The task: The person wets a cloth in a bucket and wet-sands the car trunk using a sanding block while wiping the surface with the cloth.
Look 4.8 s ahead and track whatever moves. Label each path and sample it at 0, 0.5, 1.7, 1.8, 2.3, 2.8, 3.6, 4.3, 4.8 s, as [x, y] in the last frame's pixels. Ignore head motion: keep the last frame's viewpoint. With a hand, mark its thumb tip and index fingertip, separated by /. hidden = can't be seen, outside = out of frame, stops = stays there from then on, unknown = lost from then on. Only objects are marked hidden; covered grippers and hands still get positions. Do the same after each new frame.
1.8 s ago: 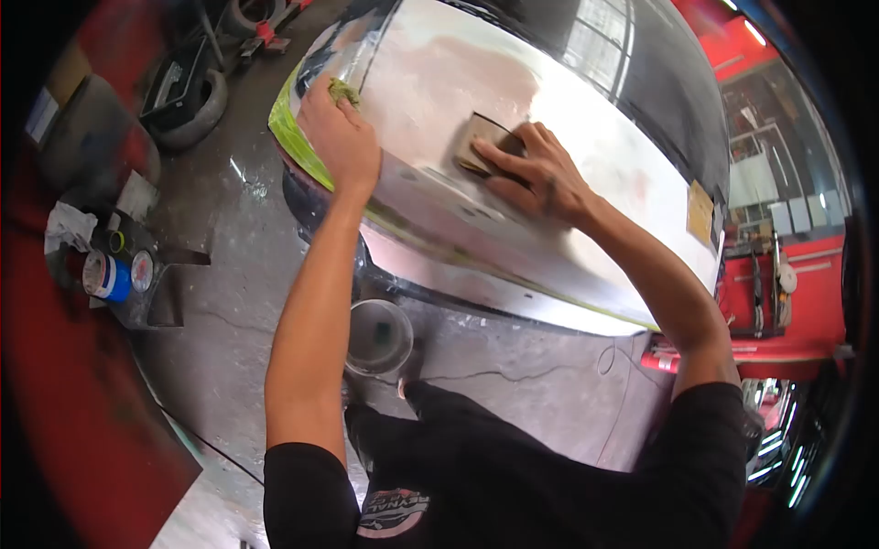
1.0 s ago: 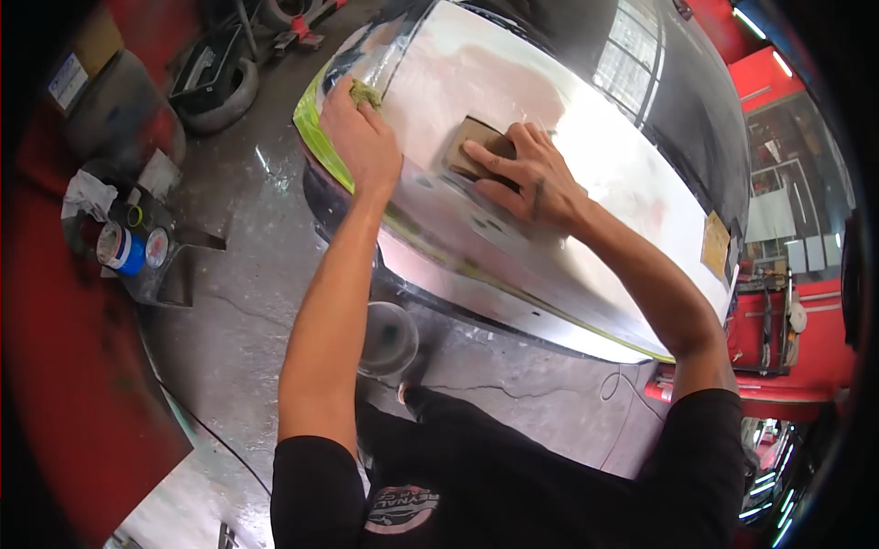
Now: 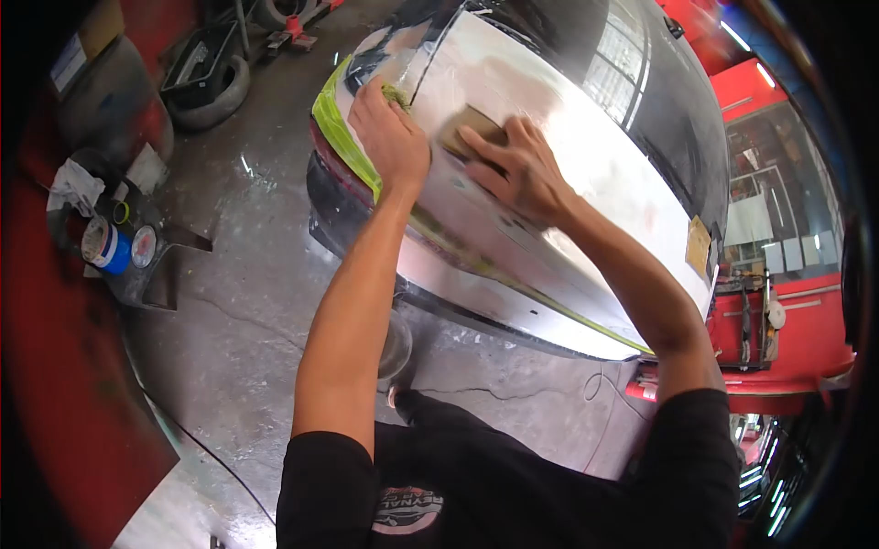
wooden sanding block with sandpaper: [489, 150] [475, 101] [515, 107] [526, 155] [529, 162] [498, 97] [475, 101] [484, 93] [471, 140]
left hand: [396, 104]/[378, 77] [395, 105]/[377, 77] [402, 103]/[395, 74] [407, 101]/[400, 72] [404, 101]/[396, 72] [399, 101]/[388, 73] [394, 106]/[379, 79] [395, 104]/[379, 76] [385, 106]/[368, 85]
right hand: [473, 169]/[463, 133] [458, 118]/[449, 90] [494, 125]/[485, 94] [515, 174]/[504, 140] [522, 181]/[509, 152] [476, 107]/[467, 78] [463, 122]/[453, 92] [460, 114]/[450, 88] [460, 157]/[446, 128]

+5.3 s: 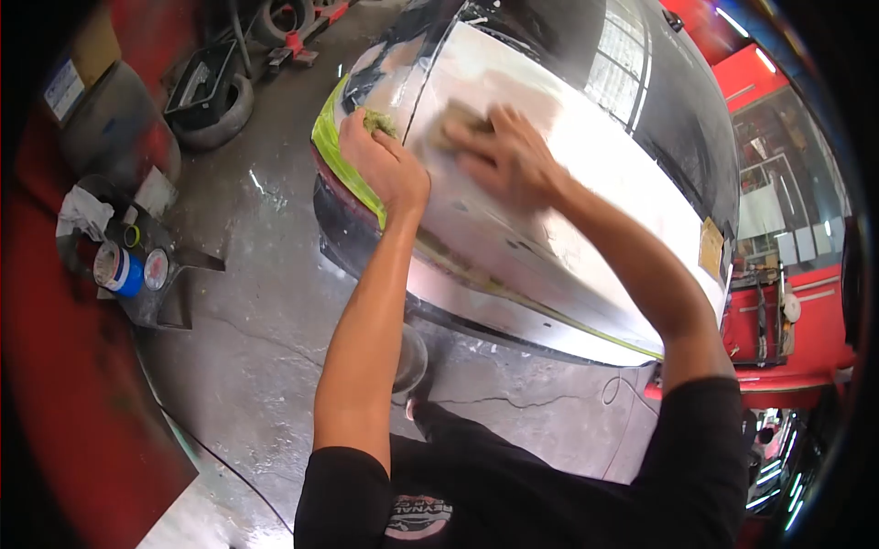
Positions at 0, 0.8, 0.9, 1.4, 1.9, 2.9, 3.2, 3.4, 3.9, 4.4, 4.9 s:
wooden sanding block with sandpaper: [478, 140] [528, 158] [524, 120] [671, 241] [681, 303] [673, 306] [671, 304] [674, 304] [680, 304] stops
olive green cloth: [378, 124] [375, 123] [376, 123] [642, 228] [623, 221] stops
left hand: [379, 129]/[359, 108] [376, 130]/[362, 107] [375, 130]/[362, 105] [665, 223]/[649, 174] [520, 111]/[477, 76] [461, 110]/[401, 93] [506, 146]/[459, 116] [576, 215]/[547, 173] [502, 114]/[473, 72] [488, 224]/[466, 168] [507, 116]/[484, 72]
right hand: [466, 154]/[452, 125] [520, 181]/[505, 146] [505, 131]/[496, 100] [692, 220]/[677, 204] [708, 292]/[689, 277] [702, 293]/[683, 276] [700, 292]/[680, 276] [703, 291]/[683, 275] [709, 291]/[687, 276] stops

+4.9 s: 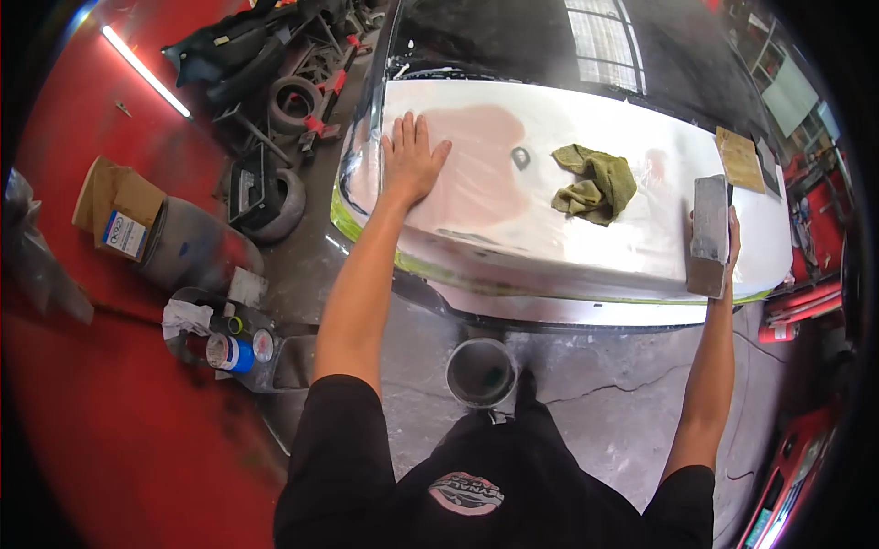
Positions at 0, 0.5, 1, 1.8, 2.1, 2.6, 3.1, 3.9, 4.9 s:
wooden sanding block with sandpaper: [709, 233] [696, 221] [703, 234] stops
left hand: [448, 146]/[418, 119] [462, 222]/[432, 191] [433, 201]/[398, 190] [414, 201]/[401, 185] [412, 206]/[400, 185] [407, 201]/[395, 181] [453, 158]/[429, 147] [458, 192]/[402, 196] [440, 165]/[390, 164]
right hand: [730, 210]/[705, 204] [717, 199]/[706, 184] [743, 237]/[754, 223] [780, 244]/[787, 247] [777, 226]/[786, 229] [781, 249]/[788, 252] [760, 249]/[767, 238] [756, 239]/[763, 231] [758, 239]/[763, 232]

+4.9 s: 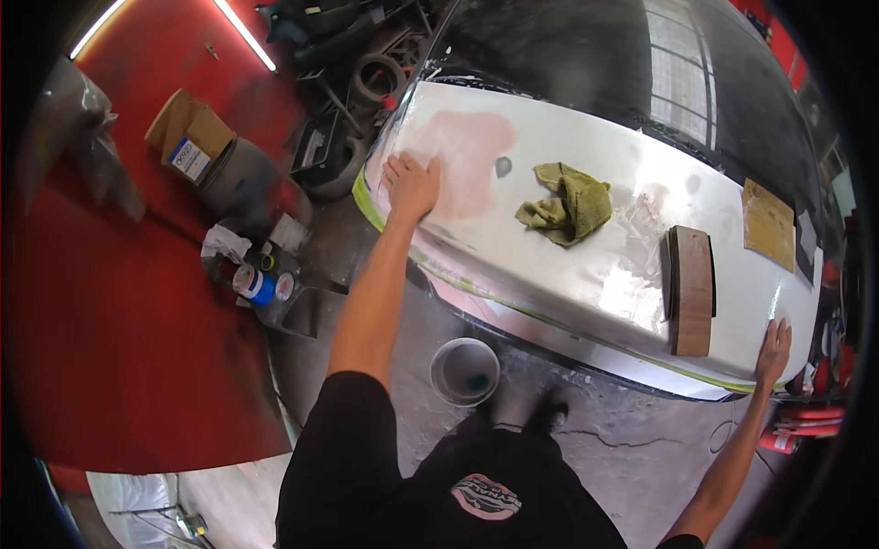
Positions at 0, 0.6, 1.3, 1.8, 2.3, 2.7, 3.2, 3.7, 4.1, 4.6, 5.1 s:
left hand: [437, 162]/[399, 154] [425, 198]/[385, 191] [426, 175]/[388, 169] [413, 195]/[410, 178] [410, 189]/[406, 172] [405, 190]/[399, 171] [404, 182]/[400, 164] [403, 185]/[398, 169] [405, 192]/[402, 174] [434, 140]/[391, 146] [424, 173]/[384, 176]
right hand: [773, 325]/[782, 320] [772, 324]/[781, 318] [769, 328]/[779, 320] [771, 316]/[787, 316] [806, 307]/[814, 319] [802, 319]/[811, 334] [801, 334]/[807, 349] [807, 305]/[814, 316] [783, 352]/[789, 345] [775, 322]/[786, 313] [775, 323]/[783, 314]

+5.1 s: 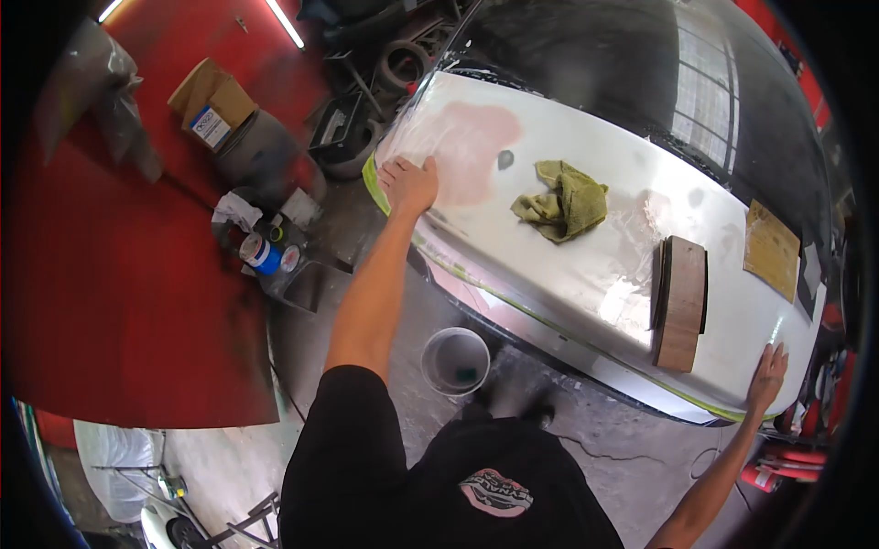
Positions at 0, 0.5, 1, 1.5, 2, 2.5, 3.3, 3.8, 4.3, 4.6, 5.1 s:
wooden sanding block with sandpaper: [680, 302] [680, 302] [680, 302] [680, 302] [680, 302] [680, 302] [680, 302] [680, 302] [681, 297] [689, 291] [683, 270]
olive green cloth: [562, 200] [562, 200] [562, 200] [562, 200] [562, 200] [562, 200] [562, 200] [562, 200] [562, 200] [571, 211] [510, 195]
left hand: [430, 159]/[392, 159] [430, 148]/[394, 146] [435, 165]/[407, 152] [425, 158]/[390, 153] [397, 168]/[392, 159] [384, 164]/[377, 156] [386, 165]/[383, 151] [408, 124]/[400, 98] [439, 64]/[441, 36] [588, 214]/[591, 159] [537, 208]/[534, 187]
right hand: [768, 353]/[778, 346] [772, 350]/[781, 343] [769, 355]/[778, 349] [768, 357]/[773, 354] [761, 346]/[774, 352] [796, 349]/[801, 365] [669, 462]/[680, 465] [742, 359]/[756, 338] [651, 274]/[693, 267] [667, 281]/[698, 258] [666, 272]/[677, 230]

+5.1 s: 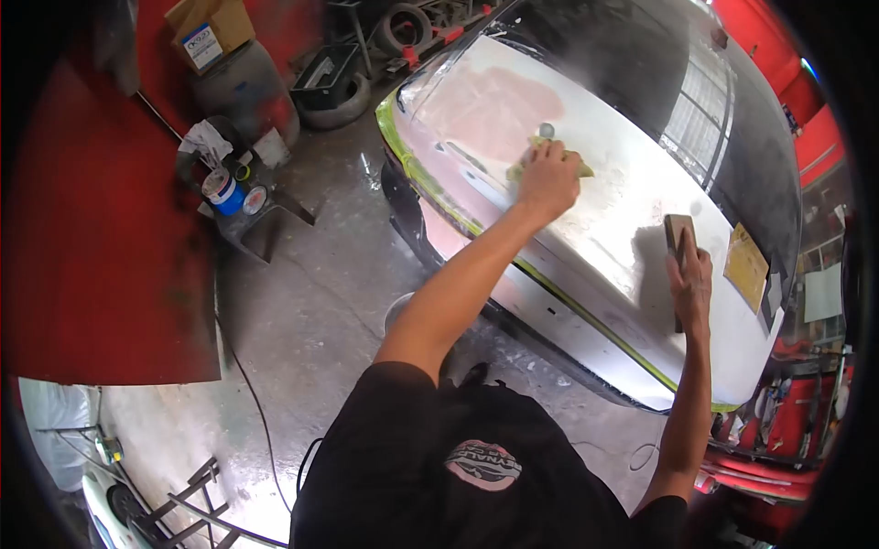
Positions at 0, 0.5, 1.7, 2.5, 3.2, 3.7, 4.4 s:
wooden sanding block with sandpaper: [681, 264] [658, 244] [651, 242] stops
olive green cloth: [548, 163] [527, 164] [519, 157] stops
left hand: [574, 181]/[575, 162] [542, 132]/[519, 109] [440, 108]/[428, 100] [420, 103]/[411, 91] [421, 99]/[411, 90] [427, 100]/[413, 92] [437, 105]/[428, 84]
right hand: [673, 261]/[687, 229] [647, 246]/[657, 208] [645, 245]/[654, 204] [759, 358]/[758, 375] [757, 360]/[754, 379] [758, 359]/[756, 377] [746, 363]/[752, 359]

